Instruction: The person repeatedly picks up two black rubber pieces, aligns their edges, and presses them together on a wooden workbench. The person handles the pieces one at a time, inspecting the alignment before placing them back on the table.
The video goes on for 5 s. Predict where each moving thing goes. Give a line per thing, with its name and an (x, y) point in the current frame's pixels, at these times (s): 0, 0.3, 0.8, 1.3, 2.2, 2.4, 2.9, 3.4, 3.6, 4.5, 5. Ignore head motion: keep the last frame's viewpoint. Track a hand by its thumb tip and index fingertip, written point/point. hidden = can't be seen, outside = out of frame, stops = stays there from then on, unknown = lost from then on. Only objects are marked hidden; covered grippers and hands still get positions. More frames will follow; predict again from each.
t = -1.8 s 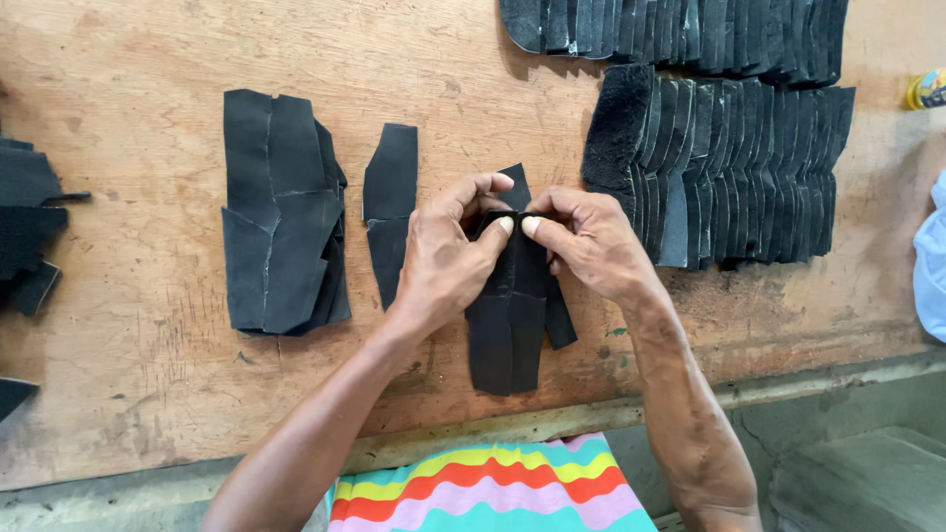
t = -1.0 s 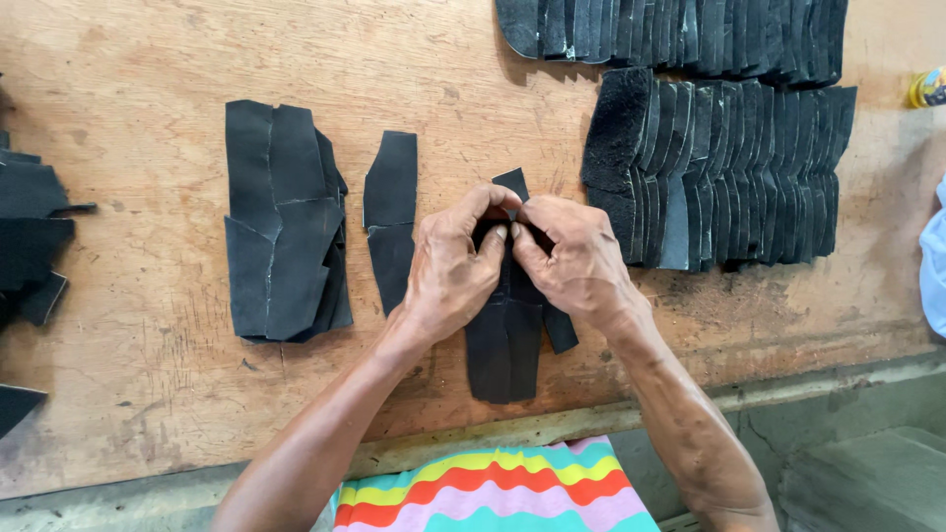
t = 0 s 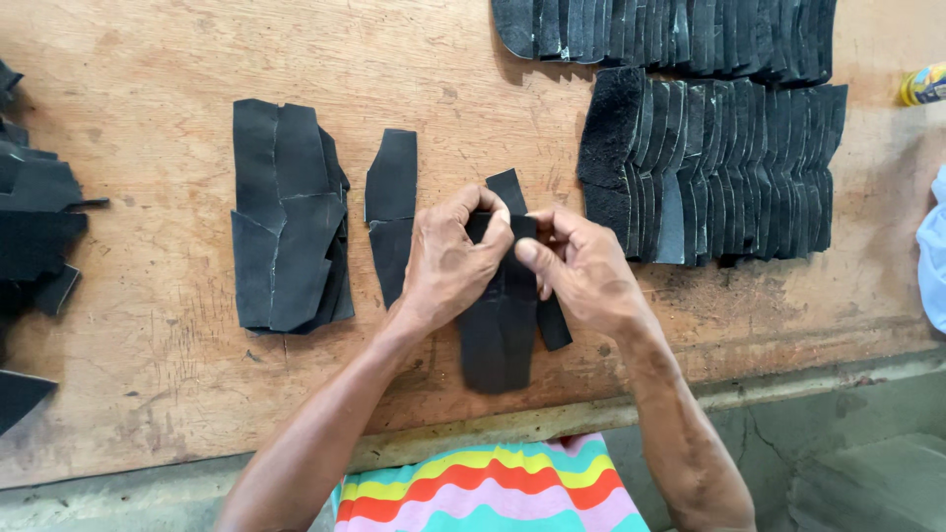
joined black rubber panel: (498, 301) (516, 272) (544, 270) (534, 243) (537, 245) (537, 241) (532, 241) (533, 233) (533, 230) (528, 235) (528, 237)
left hand: (503, 213)/(497, 217) (507, 238)/(493, 214) (504, 289)/(512, 251) (526, 250)/(520, 216) (523, 247)/(523, 220) (525, 241)/(524, 214) (521, 237)/(516, 220) (522, 238)/(519, 209) (523, 236)/(517, 208) (517, 230)/(518, 209) (516, 239)/(517, 211)
right hand: (522, 248)/(518, 238) (563, 239)/(536, 223) (577, 254)/(582, 207) (551, 249)/(551, 215) (552, 236)/(548, 211) (554, 233)/(552, 214) (544, 228)/(547, 215) (545, 235)/(548, 216) (544, 236)/(548, 219) (541, 240)/(535, 212) (542, 239)/(535, 211)

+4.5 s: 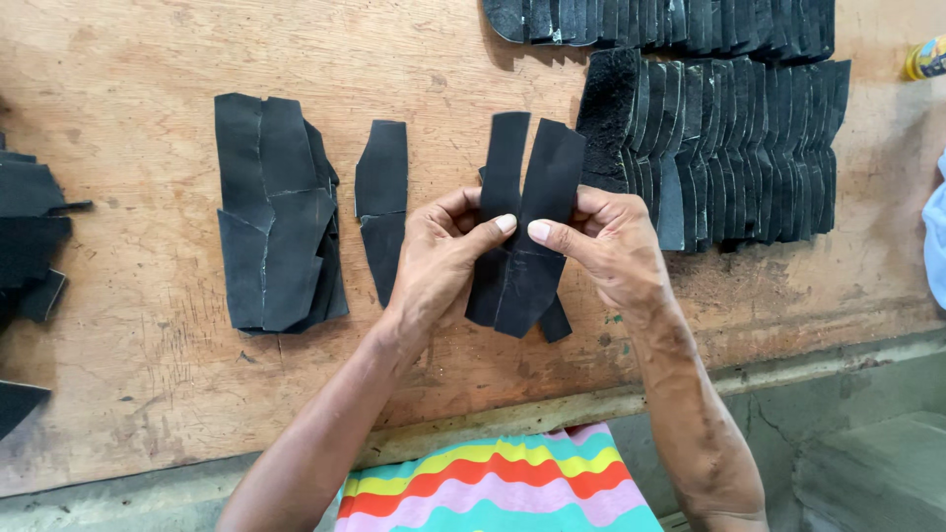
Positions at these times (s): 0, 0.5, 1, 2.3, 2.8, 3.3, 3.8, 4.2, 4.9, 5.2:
joined black rubber panel: (523, 226) (523, 228) (518, 228) (520, 248) (519, 248) (523, 258) (519, 261) (524, 262) (520, 272) (523, 258)
left hand: (512, 221)/(513, 200) (512, 231)/(512, 202) (510, 228)/(509, 195) (509, 229)/(508, 206) (510, 229)/(510, 203) (507, 241)/(508, 210) (503, 230)/(504, 204) (507, 231)/(510, 202) (506, 223)/(505, 198) (507, 236)/(505, 198)
right hand: (537, 231)/(530, 202) (537, 230)/(530, 201) (532, 231)/(527, 207) (534, 239)/(524, 220) (532, 240)/(521, 222) (535, 242)/(526, 199) stops

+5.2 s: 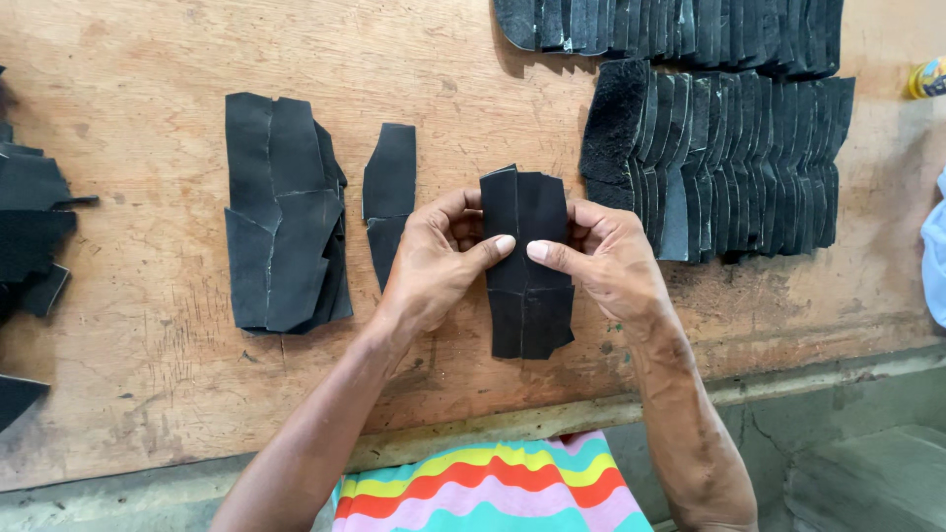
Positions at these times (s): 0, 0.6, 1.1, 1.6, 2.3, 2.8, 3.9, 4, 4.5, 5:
joined black rubber panel: (526, 265) (527, 260) (528, 261) (529, 276) (524, 270) (524, 272) (535, 281) stops
right hand: (534, 249)/(530, 211) (533, 240)/(535, 219) (532, 242)/(537, 225) (546, 243)/(536, 216) (535, 231)/(531, 198) stops

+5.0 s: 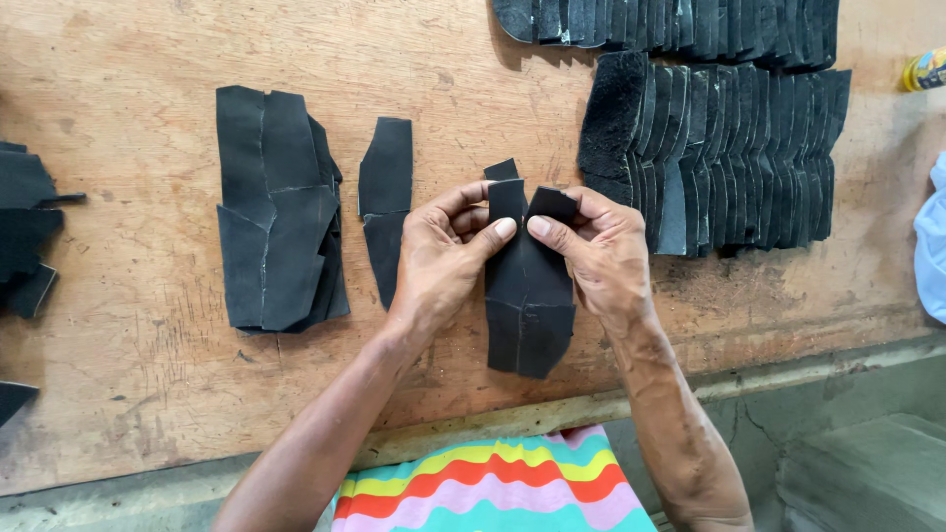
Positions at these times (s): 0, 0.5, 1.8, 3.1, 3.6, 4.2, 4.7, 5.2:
joined black rubber panel: (529, 279) (530, 286) (525, 292) (534, 296) (534, 295) (532, 295) (528, 310) (538, 249)
left hand: (511, 222)/(506, 184) (513, 224)/(512, 196) (507, 221)/(507, 195) (509, 221)/(510, 202) (507, 219)/(509, 207) (507, 210)/(516, 221) (508, 222)/(506, 233) (522, 260)/(520, 226)
right hand: (534, 224)/(534, 206) (534, 218)/(534, 204) (530, 219)/(528, 204) (530, 214)/(529, 203) (526, 220)/(523, 212) (537, 212)/(527, 214) (518, 240)/(510, 230) (552, 244)/(548, 225)

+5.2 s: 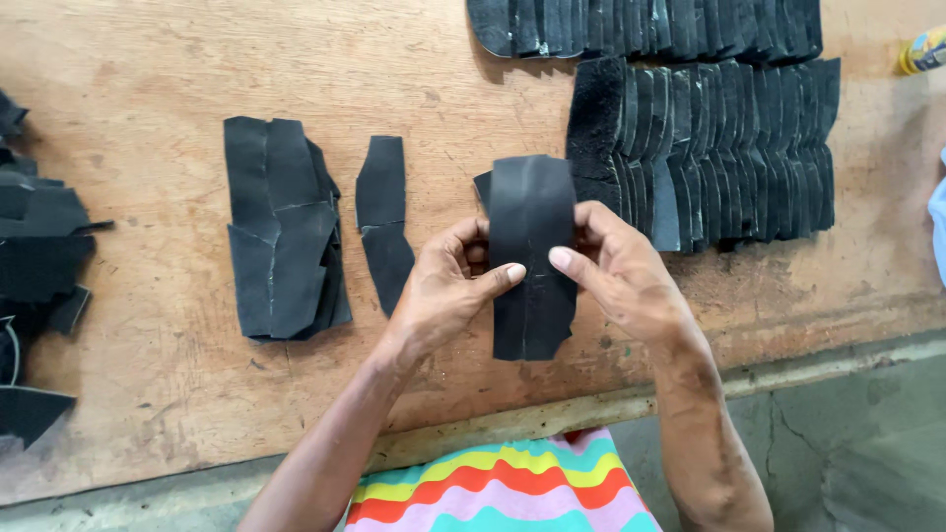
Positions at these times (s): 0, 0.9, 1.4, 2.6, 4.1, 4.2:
joined black rubber panel: (532, 257) (298, 232) (289, 234) stops
wide tapered black rubber strip: (383, 225) (383, 225) (383, 225) (476, 267) (483, 266) (483, 266)
left hand: (524, 269)/(521, 237) (312, 244)/(242, 180) (383, 271)/(314, 205) (480, 267)/(473, 225) (494, 272)/(490, 219) (496, 272)/(492, 223)
right hand: (553, 252)/(548, 234) (403, 247)/(394, 202) (435, 289)/(421, 246) (529, 270)/(526, 239) stops

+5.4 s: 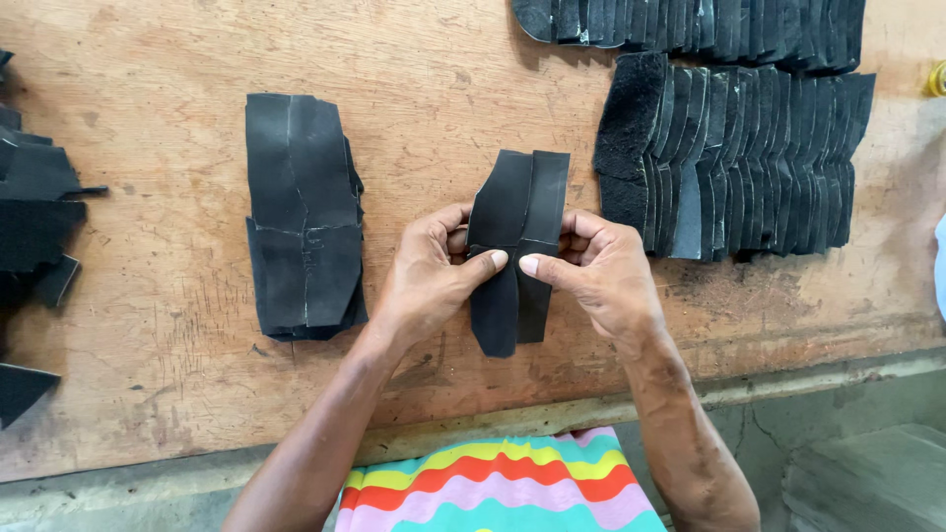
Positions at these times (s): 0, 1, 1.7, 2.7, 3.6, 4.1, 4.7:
left hand: (501, 257)/(504, 212) (506, 249)/(511, 221) (506, 243)/(511, 217) (518, 239)/(523, 216) (512, 236)/(515, 203) (514, 234)/(513, 201) (517, 228)/(512, 203)
right hand: (528, 265)/(530, 228) (527, 254)/(526, 223) (524, 254)/(521, 225) (539, 248)/(532, 228) (540, 239)/(535, 217) stops

